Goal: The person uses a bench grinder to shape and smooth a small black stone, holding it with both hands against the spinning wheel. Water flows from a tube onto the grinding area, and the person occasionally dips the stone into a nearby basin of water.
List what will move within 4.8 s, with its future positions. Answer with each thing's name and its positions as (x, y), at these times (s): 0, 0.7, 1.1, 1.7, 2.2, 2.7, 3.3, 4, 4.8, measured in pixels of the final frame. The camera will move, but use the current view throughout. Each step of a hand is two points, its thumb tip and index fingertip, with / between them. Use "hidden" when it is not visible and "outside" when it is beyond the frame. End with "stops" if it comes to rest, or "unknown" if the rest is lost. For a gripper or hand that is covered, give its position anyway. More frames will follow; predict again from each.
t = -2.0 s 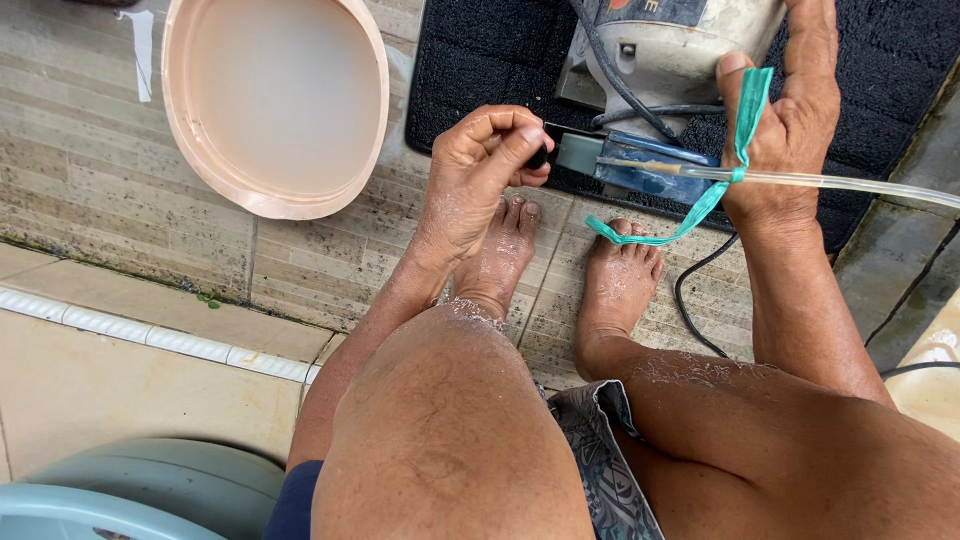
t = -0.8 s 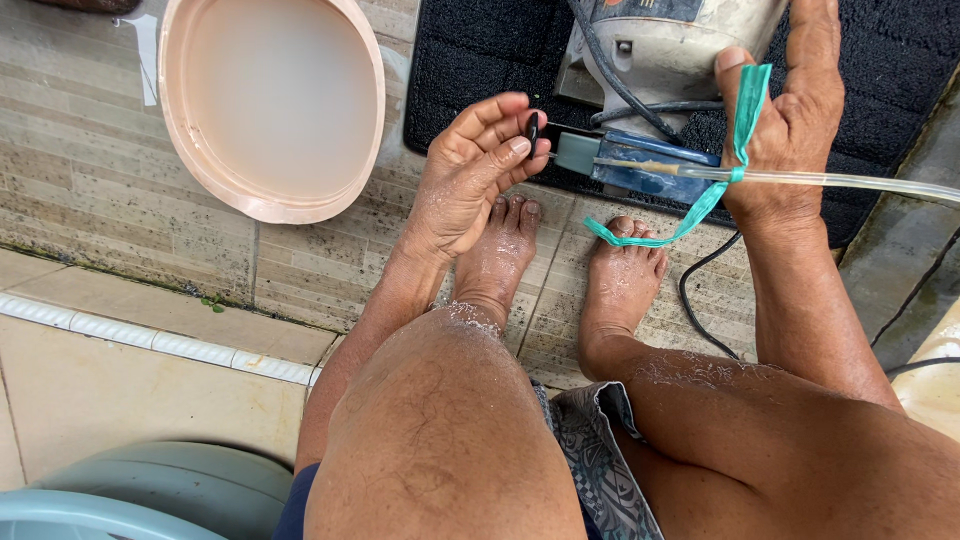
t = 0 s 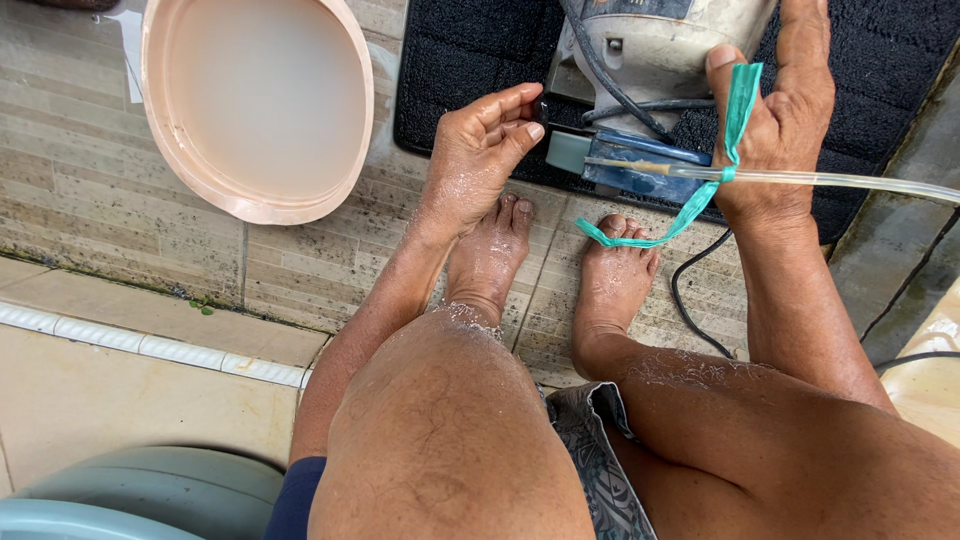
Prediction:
small black oval stone: (542, 112) (540, 111) (547, 121) (545, 128) (545, 124) (544, 133) (544, 137) (542, 140) (315, 128)
left hand: (539, 129)/(538, 88) (540, 130)/(534, 83) (545, 136)/(546, 97) (543, 143)/(546, 104) (542, 140)/(546, 102) (542, 146)/(545, 111) (538, 152)/(545, 115) (535, 155)/(549, 118) (324, 143)/(325, 129)

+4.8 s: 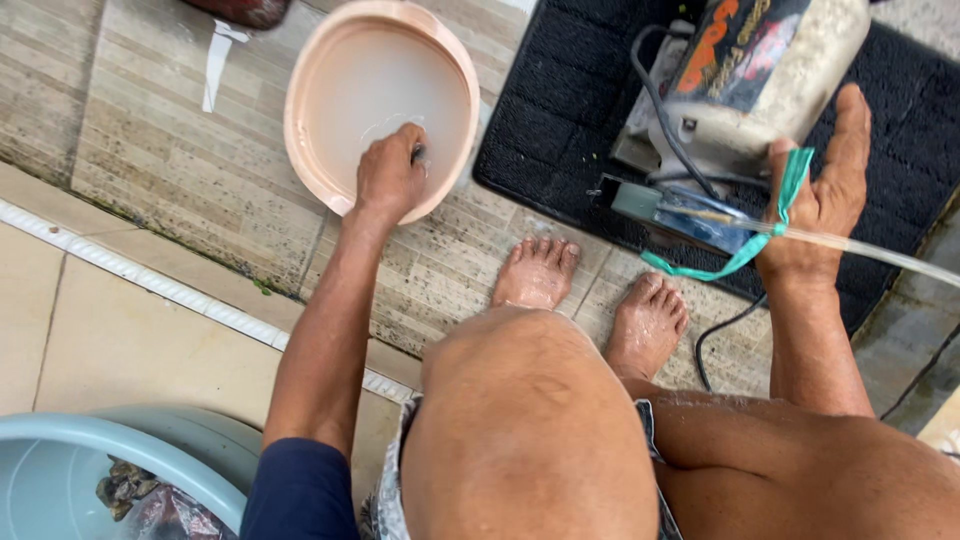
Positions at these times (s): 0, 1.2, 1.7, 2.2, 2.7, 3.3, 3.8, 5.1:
small black oval stone: (417, 152) (523, 181) (549, 176) (552, 179) (573, 185) (598, 196) (603, 198) (607, 201)
left hand: (420, 165)/(424, 154) (522, 201)/(525, 159) (546, 200)/(553, 154) (541, 190)/(553, 157) (563, 195)/(576, 169) (584, 206)/(605, 181) (596, 208)/(612, 183) (594, 210)/(613, 187)
right hand: (786, 144)/(849, 96) (777, 146)/(829, 82) (775, 149)/(832, 83) (778, 151)/(832, 85) (778, 149)/(835, 84) (779, 148)/(831, 82) (780, 148)/(831, 84) (784, 146)/(847, 83)

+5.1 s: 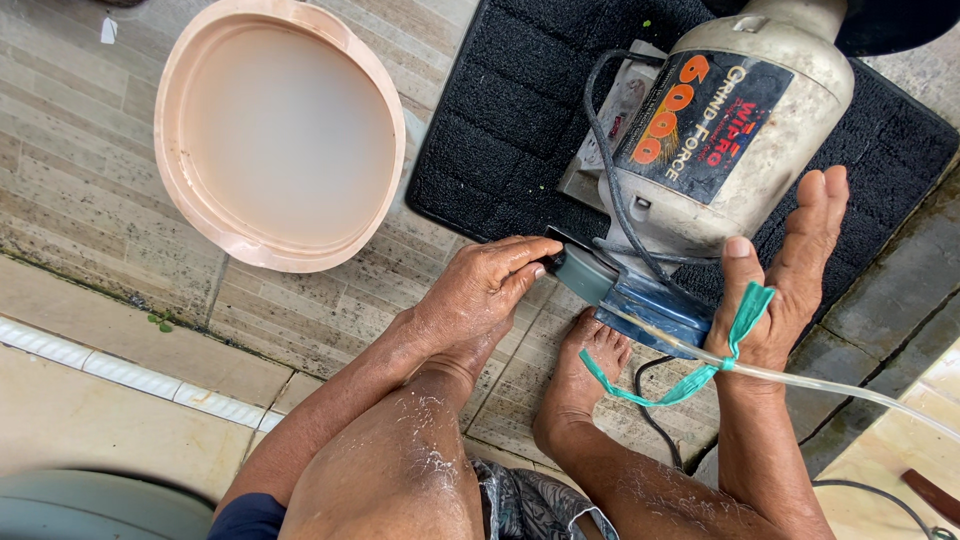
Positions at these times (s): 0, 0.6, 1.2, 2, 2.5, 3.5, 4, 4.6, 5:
small black oval stone: (552, 261) (553, 261) (500, 221) (518, 231) (526, 238) (552, 234) (559, 234) stops
left hand: (538, 270)/(559, 245) (540, 269)/(560, 244) (516, 222)/(511, 214) (496, 223)/(516, 208) (513, 253)/(522, 226) (547, 248)/(552, 213) (555, 250)/(564, 215) stops

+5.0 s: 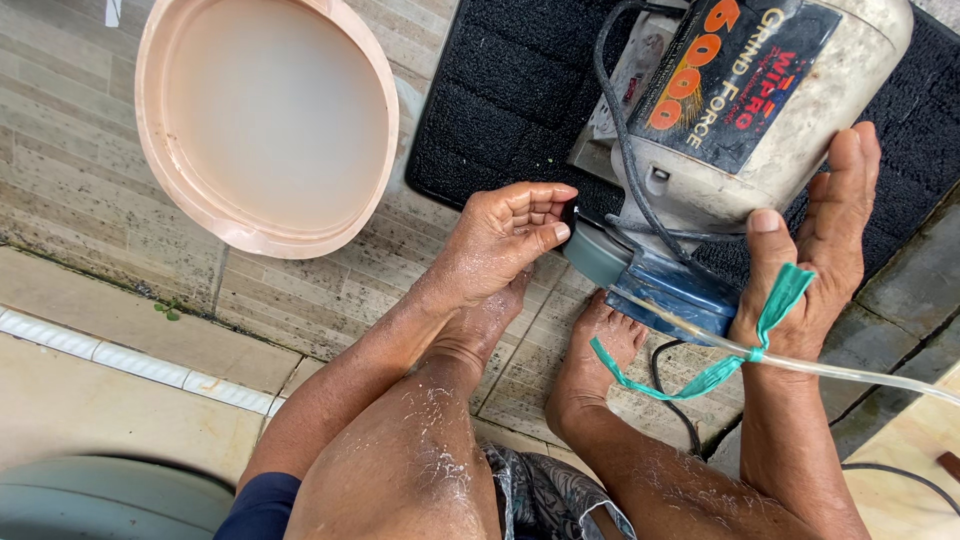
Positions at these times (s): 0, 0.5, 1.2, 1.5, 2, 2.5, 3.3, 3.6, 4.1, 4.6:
small black oval stone: (569, 214) (567, 217) (566, 227) (564, 230) (568, 224) (563, 234) (546, 219) (547, 219) (543, 219) (285, 135)
left hand: (565, 232)/(572, 193) (562, 229)/(570, 190) (559, 238)/(576, 207) (555, 240)/(576, 210) (560, 235)/(576, 202) (555, 245)/(575, 214) (539, 231)/(550, 194) (539, 233)/(554, 194) (539, 235)/(547, 195) (300, 148)/(289, 109)

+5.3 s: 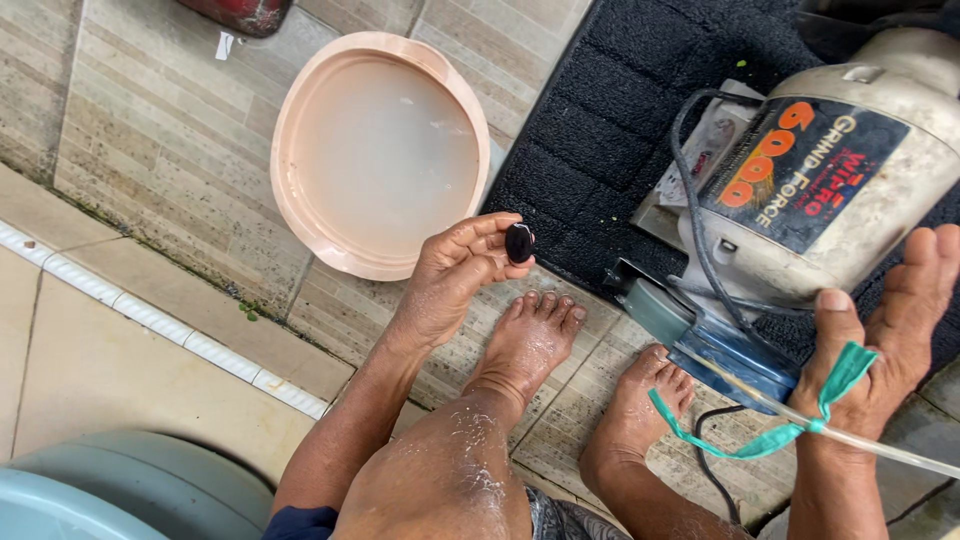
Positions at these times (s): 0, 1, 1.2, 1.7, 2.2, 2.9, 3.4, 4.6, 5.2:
small black oval stone: (519, 243) (590, 272) (597, 274) (598, 275) (547, 280) (374, 425) (354, 403) (494, 286) (541, 254)
left hand: (507, 260)/(519, 221) (588, 295)/(592, 250) (592, 298)/(600, 252) (593, 298)/(594, 254) (552, 321)/(535, 234) (410, 437)/(335, 420) (395, 441)/(331, 374) (510, 313)/(495, 258) (545, 278)/(554, 224)
right hand: (835, 296)/(922, 242) (840, 295)/(924, 236) (840, 293)/(924, 234) (856, 297)/(942, 241) (821, 276)/(884, 224) (842, 261)/(910, 205) (837, 254)/(906, 201) (843, 276)/(914, 220) (837, 284)/(924, 224)

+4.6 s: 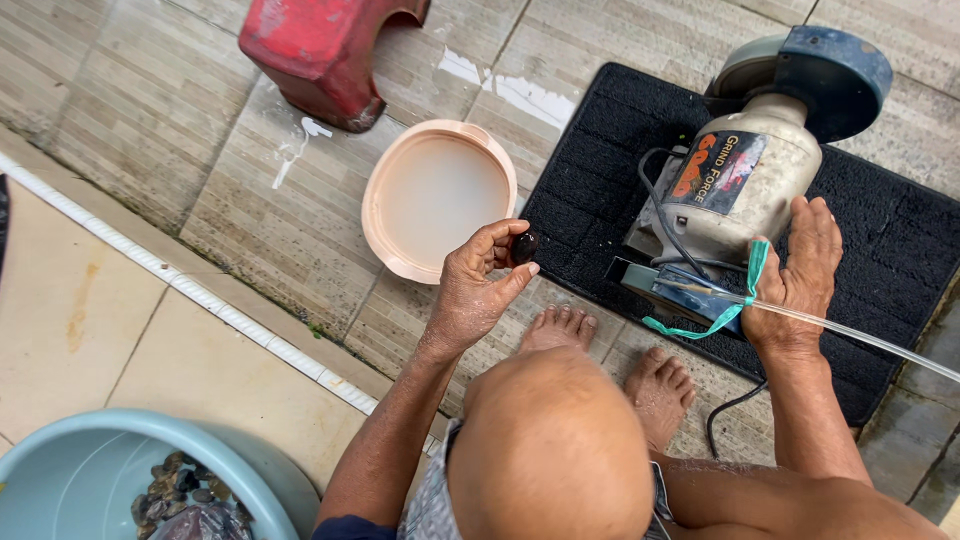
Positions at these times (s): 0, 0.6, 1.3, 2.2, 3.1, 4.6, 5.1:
small black oval stone: (523, 247) (554, 240) (562, 250) (563, 250) (563, 257) (566, 260) (582, 255)
left hand: (535, 269)/(524, 226) (558, 254)/(562, 221) (561, 261)/(564, 241) (552, 253)/(563, 239) (551, 255)/(568, 241) (555, 258)/(567, 241) (584, 271)/(585, 234)

